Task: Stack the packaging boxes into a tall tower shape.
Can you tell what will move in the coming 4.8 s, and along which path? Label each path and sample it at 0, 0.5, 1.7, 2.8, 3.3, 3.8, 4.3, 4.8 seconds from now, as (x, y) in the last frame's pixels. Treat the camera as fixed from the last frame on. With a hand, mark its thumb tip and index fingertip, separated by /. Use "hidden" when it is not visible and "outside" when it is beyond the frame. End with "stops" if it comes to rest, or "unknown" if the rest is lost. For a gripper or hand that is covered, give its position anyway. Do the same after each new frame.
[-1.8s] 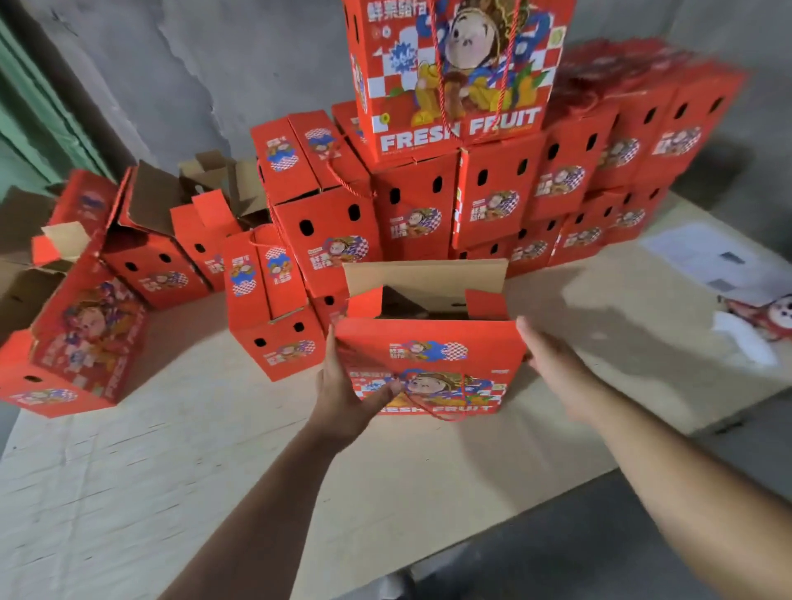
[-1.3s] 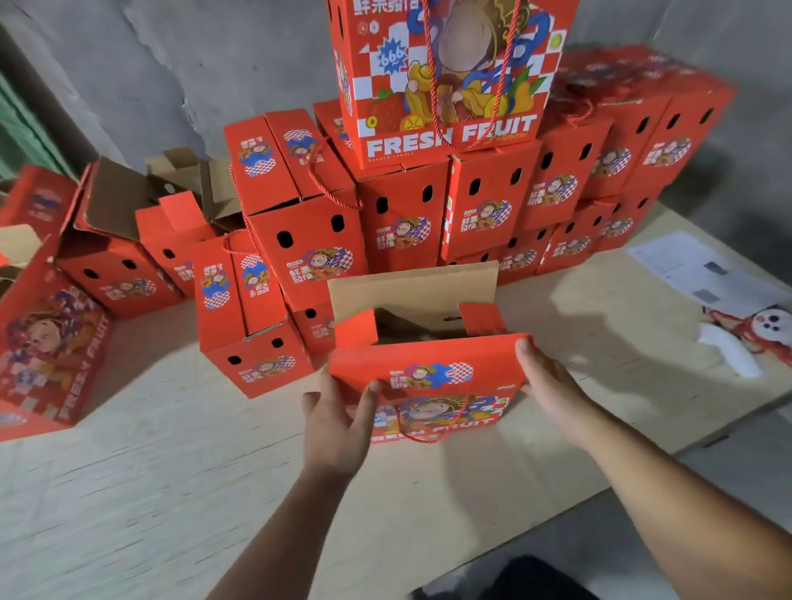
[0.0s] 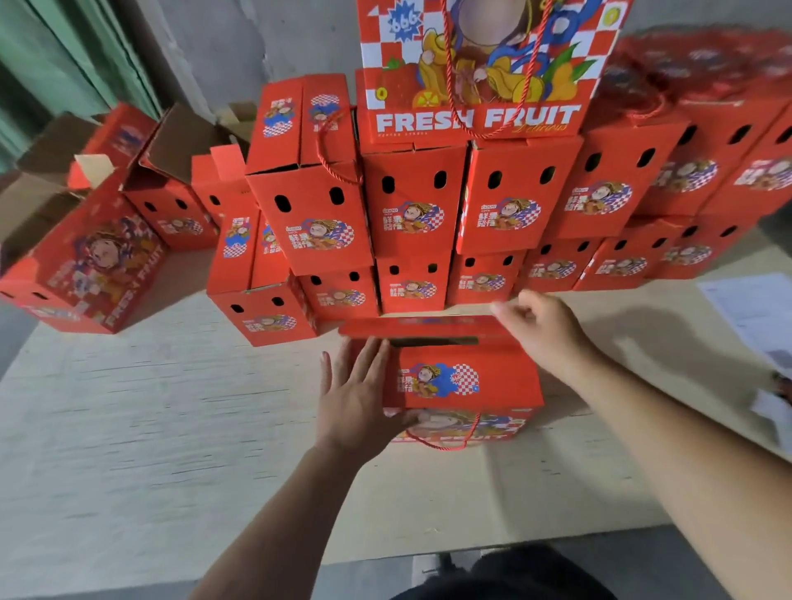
red fruit gift box with rope handles: (443, 384) (436, 381) (437, 378) (434, 377) (434, 376) (437, 386) (461, 405) (497, 407)
left hand: (430, 409)/(383, 340) (410, 353)/(397, 314) (423, 352)/(395, 314) (425, 341)/(390, 303) (402, 394)/(350, 345) (396, 404)/(332, 341) (456, 393)/(436, 366) (483, 378)/(446, 370)
right hand: (491, 302)/(513, 325) (465, 348)/(463, 312) (427, 422)/(452, 358) (458, 361)/(478, 315) (442, 414)/(473, 340) (457, 420)/(497, 347) (469, 380)/(496, 380) (523, 381)/(516, 412)

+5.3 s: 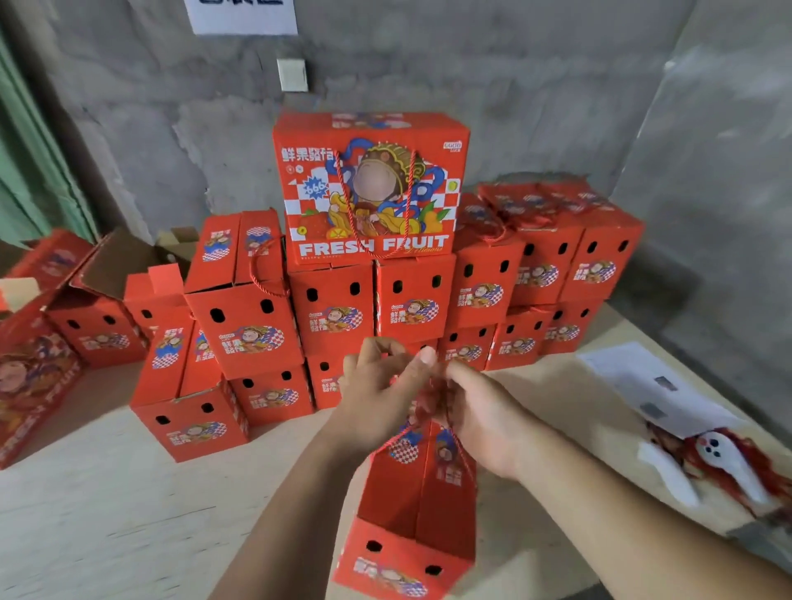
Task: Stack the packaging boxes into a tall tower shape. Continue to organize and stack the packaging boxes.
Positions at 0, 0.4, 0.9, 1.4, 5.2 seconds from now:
red fruit gift box with rope handles: (415, 501) (500, 441) (605, 313) (502, 187) (481, 191)
left hand: (434, 347)/(442, 369) (459, 353)/(445, 321) (640, 383)/(563, 330) (539, 218)/(482, 174) unknown
right hand: (427, 362)/(408, 374) (489, 216)/(512, 243) (651, 73)/(677, 88) (540, 29)/(540, 38) unknown

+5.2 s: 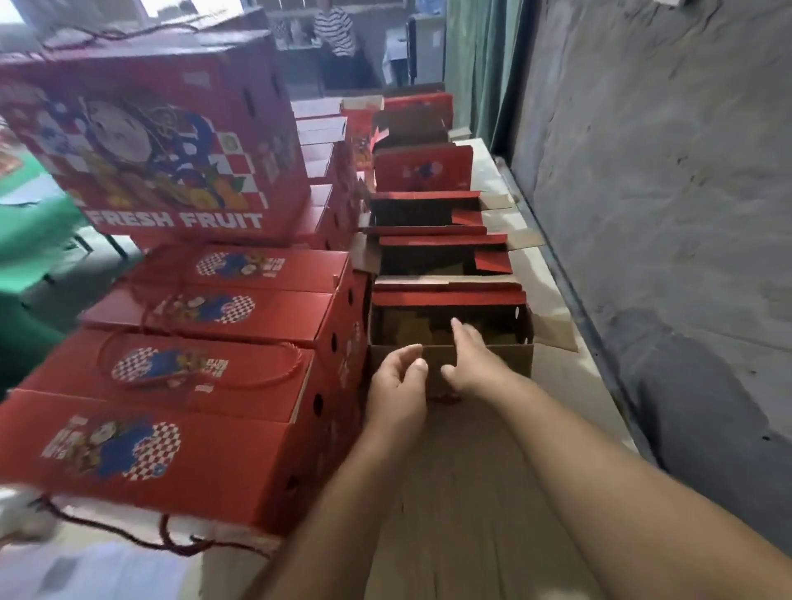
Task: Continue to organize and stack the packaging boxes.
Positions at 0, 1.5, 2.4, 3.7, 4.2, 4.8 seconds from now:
red fruit gift box with rope handles: (452, 340) outside outside outside (116, 296) (156, 266)

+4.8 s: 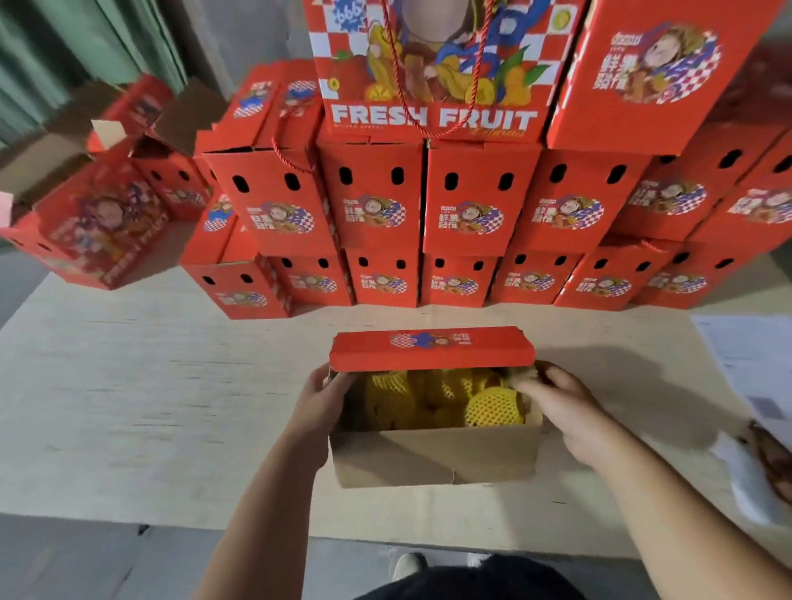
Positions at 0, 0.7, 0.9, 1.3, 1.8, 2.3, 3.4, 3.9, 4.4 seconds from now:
red fruit gift box with rope handles: (433, 408) (434, 402) (434, 409) (437, 400) (422, 396) (428, 408) (425, 397) (428, 399) (422, 402)
left hand: (363, 357)/(356, 362) (392, 373)/(394, 346) (378, 373)/(372, 335) (373, 358)/(365, 324) (369, 362)/(316, 316) (367, 354)/(336, 327) (365, 397)/(361, 362) (404, 436)/(363, 374) (337, 360)/(295, 325)
right hand: (511, 380)/(509, 368) (505, 305)/(509, 315) (510, 347)/(515, 334) (573, 314)/(576, 291) (458, 394)/(463, 363) (534, 500)/(560, 428) (472, 400)/(496, 354) (459, 432)/(495, 364) (477, 312)/(493, 284)

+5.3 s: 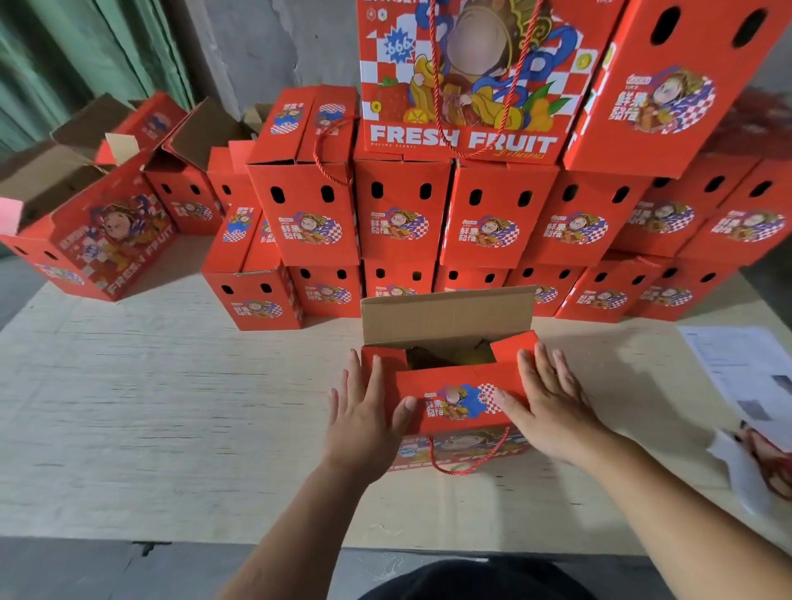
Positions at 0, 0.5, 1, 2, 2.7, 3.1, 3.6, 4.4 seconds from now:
red fruit gift box with rope handles: (455, 396) (466, 396) (465, 394) (471, 393) (463, 394) (466, 393) (461, 395) (453, 391)
left hand: (412, 397)/(375, 352) (405, 390)/(386, 369) (413, 396)/(374, 355) (420, 359)/(415, 335) (423, 369)/(413, 358) (435, 372)/(420, 365) (440, 405)/(423, 367) (401, 386)/(428, 409)
right hand: (496, 394)/(520, 349) (513, 324)/(529, 338) (493, 373)/(483, 324) (500, 402)/(503, 373) (493, 447)/(492, 383) (491, 418)/(496, 360) (487, 375)/(495, 322) (472, 396)/(477, 399)

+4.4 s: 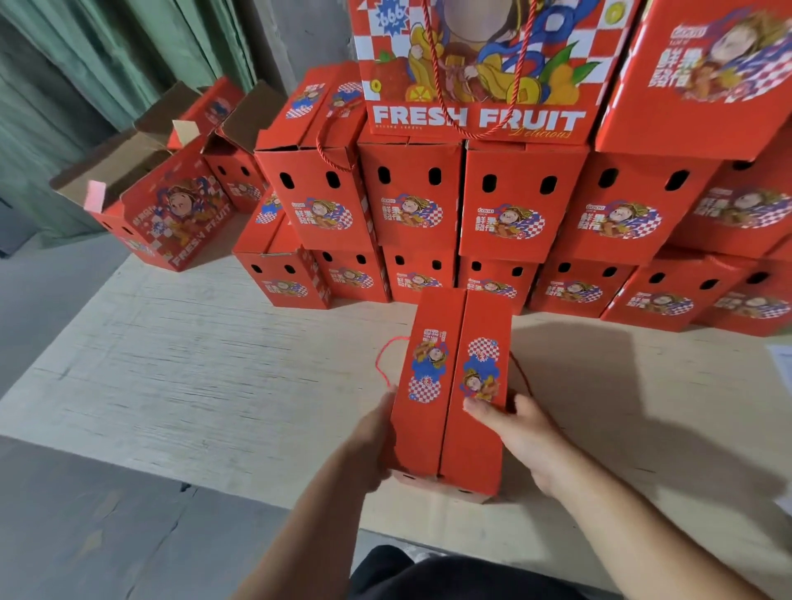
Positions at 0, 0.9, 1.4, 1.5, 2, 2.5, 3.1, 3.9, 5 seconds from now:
red fruit gift box with rope handles: (450, 390) (412, 388) (275, 368) (241, 359) (245, 341) (178, 197) (248, 158) (278, 171) (278, 171)
open red fruit box with pink side tab: (156, 202) (156, 202) (156, 202) (156, 202) (156, 202) (156, 202) (156, 202) (155, 201) (166, 308)
left hand: (393, 379)/(424, 404) (348, 358)/(357, 355) (206, 315)/(251, 317) (179, 304)/(230, 313) (165, 325)/(201, 327) (21, 190)/(87, 170) (173, 154)/(183, 155) (122, 194)/(103, 169) (40, 344)/(24, 346)
right hand: (460, 399)/(472, 402) (367, 270)/(376, 305) (122, 216)/(129, 250) (80, 210)/(90, 243) (157, 331)/(210, 326) (16, 160)/(57, 129) (179, 197)/(201, 133) (160, 127)/(186, 90) (107, 327)/(101, 324)

